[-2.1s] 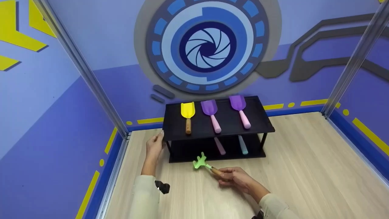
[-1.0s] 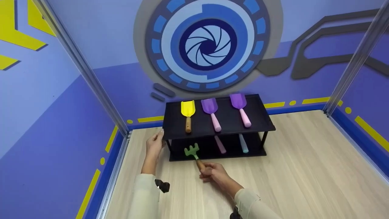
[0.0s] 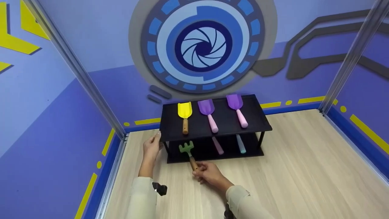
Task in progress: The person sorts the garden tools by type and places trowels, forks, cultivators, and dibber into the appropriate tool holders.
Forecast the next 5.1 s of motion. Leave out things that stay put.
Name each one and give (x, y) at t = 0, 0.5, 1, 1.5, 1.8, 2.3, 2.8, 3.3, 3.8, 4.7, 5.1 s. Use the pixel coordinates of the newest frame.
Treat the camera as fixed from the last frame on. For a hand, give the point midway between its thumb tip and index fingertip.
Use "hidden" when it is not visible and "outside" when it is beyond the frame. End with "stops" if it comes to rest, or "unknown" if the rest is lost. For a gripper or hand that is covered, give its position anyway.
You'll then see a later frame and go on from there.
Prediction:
green hand rake with wooden handle: (191, 157) (190, 157) (190, 155) (189, 153) (189, 152) (188, 151) (187, 149) (187, 148) (187, 147) stops
right hand: (197, 169) (196, 170) (194, 171) (194, 172) (193, 170) (193, 167) stops

